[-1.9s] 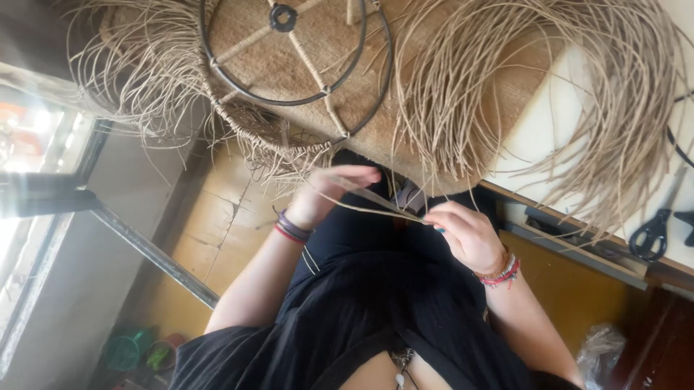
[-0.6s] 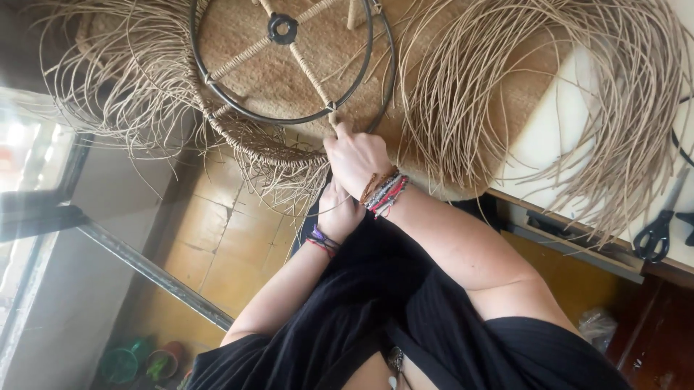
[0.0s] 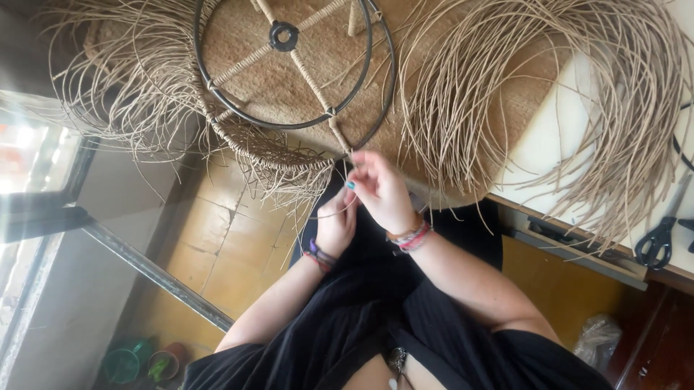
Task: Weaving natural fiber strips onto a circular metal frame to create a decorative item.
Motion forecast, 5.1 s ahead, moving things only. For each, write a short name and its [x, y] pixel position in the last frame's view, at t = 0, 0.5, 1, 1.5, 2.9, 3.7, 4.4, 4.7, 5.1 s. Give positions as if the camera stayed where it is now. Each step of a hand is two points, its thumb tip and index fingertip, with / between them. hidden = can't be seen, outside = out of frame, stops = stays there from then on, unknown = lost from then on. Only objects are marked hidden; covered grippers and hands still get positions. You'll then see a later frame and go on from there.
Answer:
tan fiber strand: [347, 195] [378, 243] [394, 226] [390, 222] [369, 232] hidden hidden hidden hidden
tan fiber strand: hidden hidden hidden hidden hidden hidden [500, 116] [487, 213] [507, 167]
left hand: [352, 196]/[357, 198] [350, 163]/[351, 168] [289, 164]/[309, 149] [357, 207]/[369, 192] [349, 199]/[355, 200] [450, 19]/outside [494, 53]/[531, 26] [487, 112]/[486, 93] [456, 123]/[467, 119]
right hand: [353, 182]/[353, 155] [357, 178]/[358, 170] [357, 185]/[350, 186] [364, 181]/[357, 181] [347, 209]/[348, 222] [456, 222]/[443, 211] [498, 177]/[517, 151] [487, 181]/[486, 171] [536, 192]/[515, 177]

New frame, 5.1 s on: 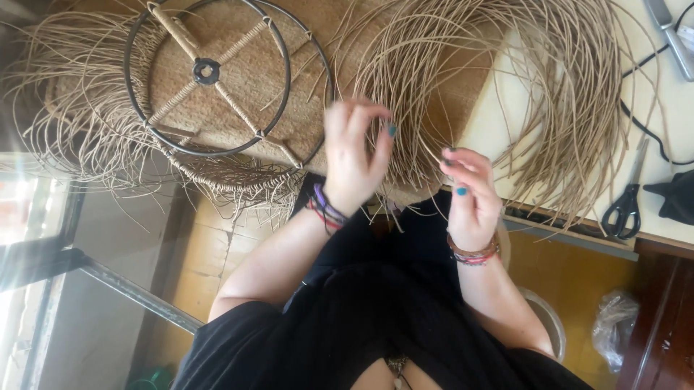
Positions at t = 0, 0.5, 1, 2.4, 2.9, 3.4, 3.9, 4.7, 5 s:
tan fiber strand: [434, 157] [416, 225] [374, 251] [366, 216] [332, 265] [326, 231] [336, 242] [302, 195] [316, 199]
left hand: [380, 122]/[389, 117] [357, 85]/[387, 83] [385, 130]/[408, 131] [258, 137]/[270, 139] [307, 205]/[318, 188] [322, 197]/[303, 175] [310, 199]/[310, 196] [268, 163]/[262, 154] [280, 214]/[283, 205]
right hand: [464, 178]/[442, 166] [486, 210]/[471, 208] [496, 228]/[485, 225] [415, 243]/[414, 252] [376, 226]/[362, 230] [283, 168]/[278, 168] [298, 181]/[284, 157] [311, 189]/[308, 189] [318, 189]/[309, 191]

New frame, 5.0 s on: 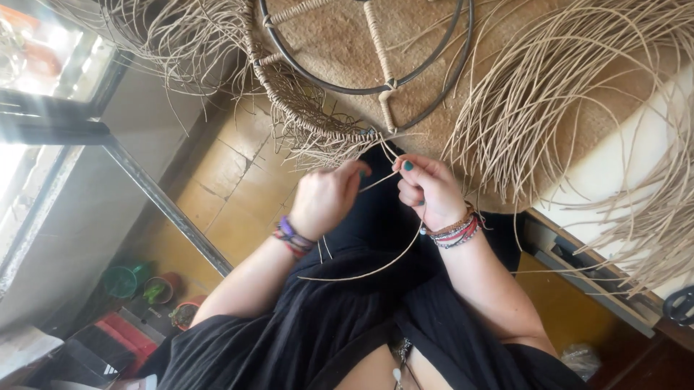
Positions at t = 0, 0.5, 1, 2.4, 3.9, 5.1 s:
tan fiber strand: hidden hidden hidden [506, 187] [502, 252] [439, 224]
left hand: [357, 178]/[362, 169] [343, 127]/[352, 161] [306, 61]/[319, 97] [493, 94]/[515, 99] [503, 229]/[529, 227] [345, 168]/[360, 190]
right hand: [403, 166]/[393, 164] [397, 165]/[391, 161] [406, 173]/[403, 176] [535, 229]/[532, 221] [511, 253]/[496, 251] [488, 255]/[481, 262]

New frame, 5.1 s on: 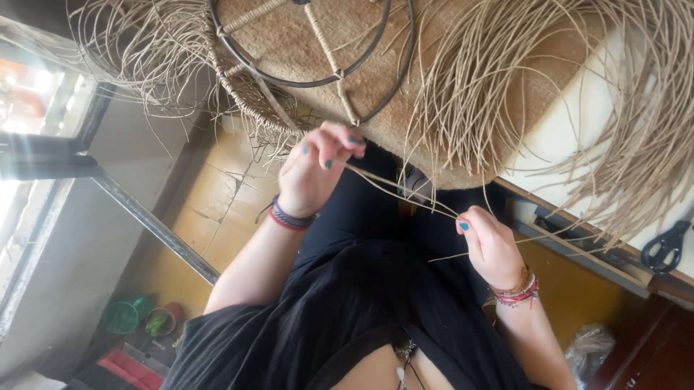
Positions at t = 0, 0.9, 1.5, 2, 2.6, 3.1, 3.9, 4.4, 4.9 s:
tan fiber strand: [407, 195] [345, 172] [357, 180] [371, 151] [376, 171] [365, 161] [364, 142] [372, 161] [341, 221]
left hand: [307, 147]/[325, 168] [366, 171]/[346, 132] [360, 167]/[357, 168] [355, 128]/[355, 135] [345, 166]/[355, 152] [359, 196]/[358, 149] [280, 79]/[292, 106] [259, 84]/[277, 112] [348, 179]/[348, 180]
right hand: [462, 222]/[458, 231] [349, 127]/[352, 129] [356, 156]/[357, 140] [367, 147]/[369, 133] [373, 150]/[364, 152] [371, 154]/[358, 156] [374, 153]/[380, 160] [373, 161]/[371, 164] [349, 208]/[355, 192]

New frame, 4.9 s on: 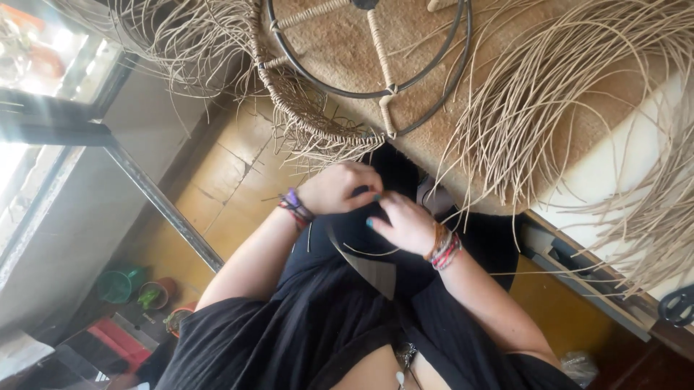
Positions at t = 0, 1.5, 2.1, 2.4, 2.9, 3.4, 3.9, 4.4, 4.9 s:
tan fiber strand: hidden hidden [574, 177] [618, 124] [549, 255] [536, 231] [474, 251] [490, 292] [546, 295]
left hand: [379, 195]/[378, 194] [361, 185]/[359, 153] [559, 124]/[574, 105] [542, 131]/[570, 119] [503, 251]/[522, 267] [487, 242]/[526, 266] [408, 242]/[414, 251] [395, 153]/[399, 176] [553, 284]/[545, 306]
right hand: [371, 219]/[378, 203] [416, 185]/[404, 162] [602, 216]/[605, 205] [600, 185]/[655, 164] [642, 249]/[638, 236] [588, 245]/[595, 241] [604, 264]/[618, 235] [626, 300]/[607, 302] [554, 316]/[545, 300]

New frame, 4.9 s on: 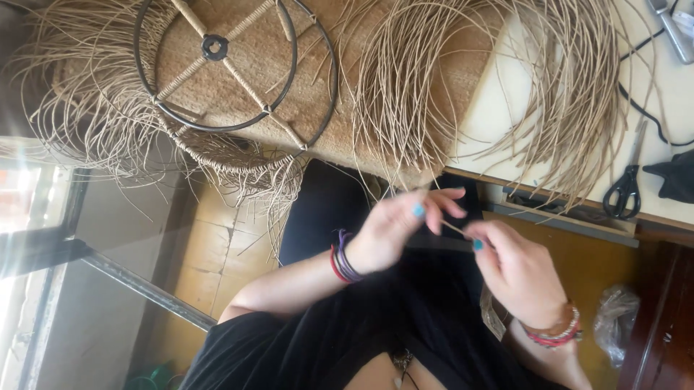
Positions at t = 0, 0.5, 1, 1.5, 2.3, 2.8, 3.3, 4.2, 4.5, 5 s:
tan fiber strand: [450, 226] [418, 226] [406, 212] [387, 209] [341, 232] [342, 223] [333, 206] [314, 187] [344, 211] [319, 188]
left hand: [417, 209]/[435, 233] [354, 162]/[382, 145] [367, 160]/[391, 176] [269, 137]/[290, 148] [242, 193]/[280, 187] [337, 202]/[304, 153] [318, 186]/[302, 160] [305, 149]/[305, 154] [288, 193]/[289, 174] [310, 225]/[299, 233]
right hand: [483, 245]/[470, 234] [476, 214]/[462, 216] [428, 220]/[417, 226] [446, 244]/[442, 252] [383, 211]/[372, 213] [291, 134]/[285, 130] [305, 155]/[301, 153] [317, 171]/[311, 164] [324, 176]/[319, 175] [319, 172]/[313, 172]

